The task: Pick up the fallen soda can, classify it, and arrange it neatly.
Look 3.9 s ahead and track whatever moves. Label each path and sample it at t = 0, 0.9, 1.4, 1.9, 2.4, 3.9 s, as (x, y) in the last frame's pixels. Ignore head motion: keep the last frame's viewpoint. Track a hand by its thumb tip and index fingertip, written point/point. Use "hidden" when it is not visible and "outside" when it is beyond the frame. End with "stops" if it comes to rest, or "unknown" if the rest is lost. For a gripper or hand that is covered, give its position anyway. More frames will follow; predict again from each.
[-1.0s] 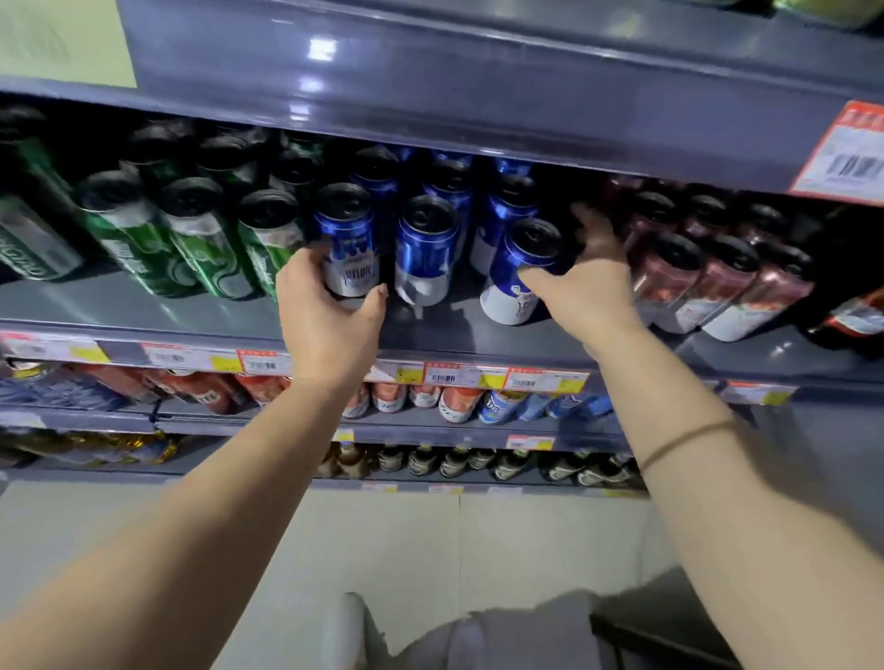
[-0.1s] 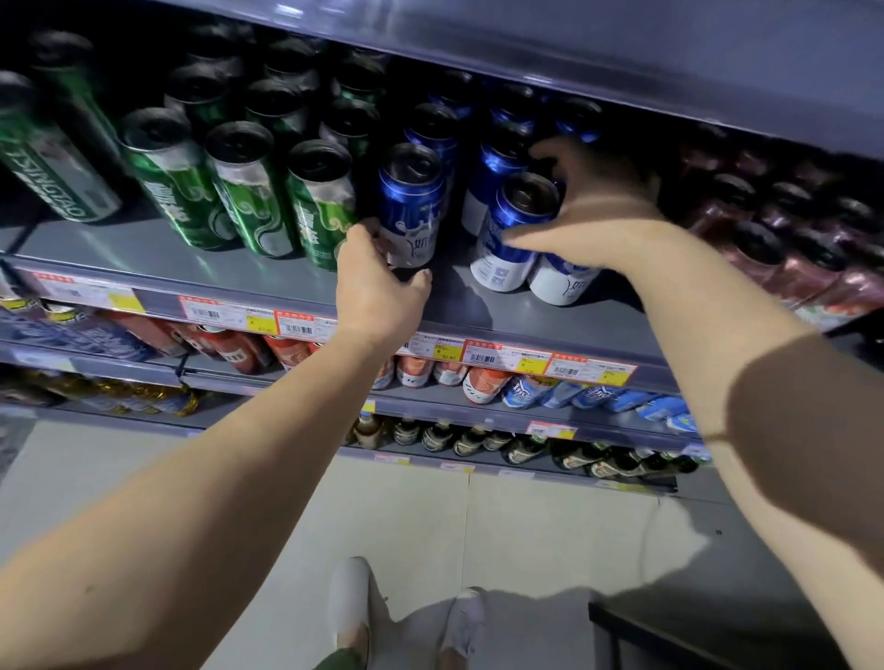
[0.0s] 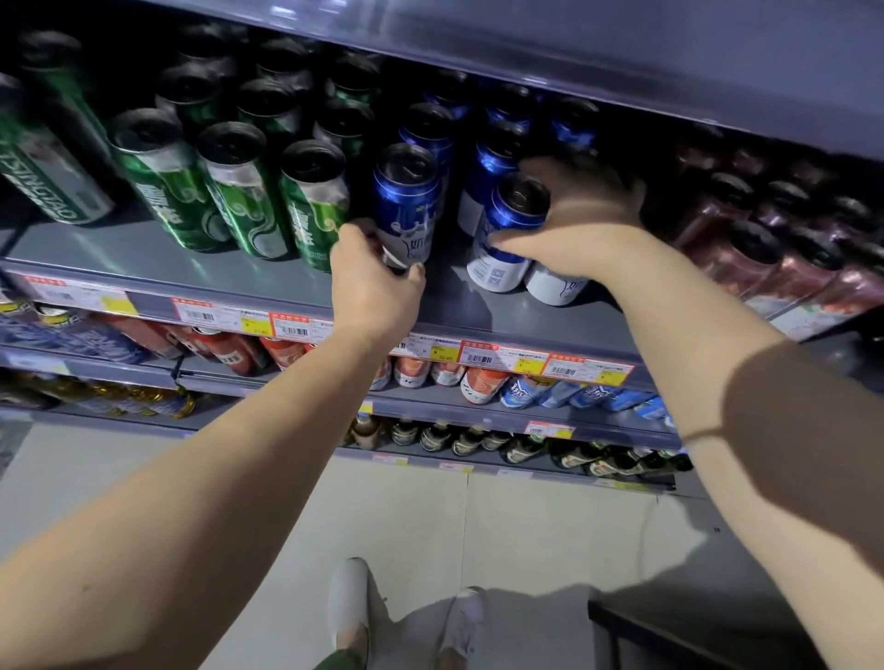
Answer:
blue and white can: (406, 206) (448, 211) (444, 219) (442, 218) (445, 219) (431, 214)
blue and white can: (562, 272) (562, 272) (562, 272) (562, 272) (577, 246) (565, 243)
left hand: (418, 263)/(383, 235) (474, 275)/(417, 192) (456, 278)/(416, 207) (447, 271)/(418, 214) (453, 265)/(384, 164) (446, 273)/(412, 226)
right hand: (484, 237)/(517, 173) (488, 237)/(523, 179) (503, 233)/(520, 179) (502, 234)/(515, 181) (539, 264)/(605, 151) (526, 287)/(572, 270)

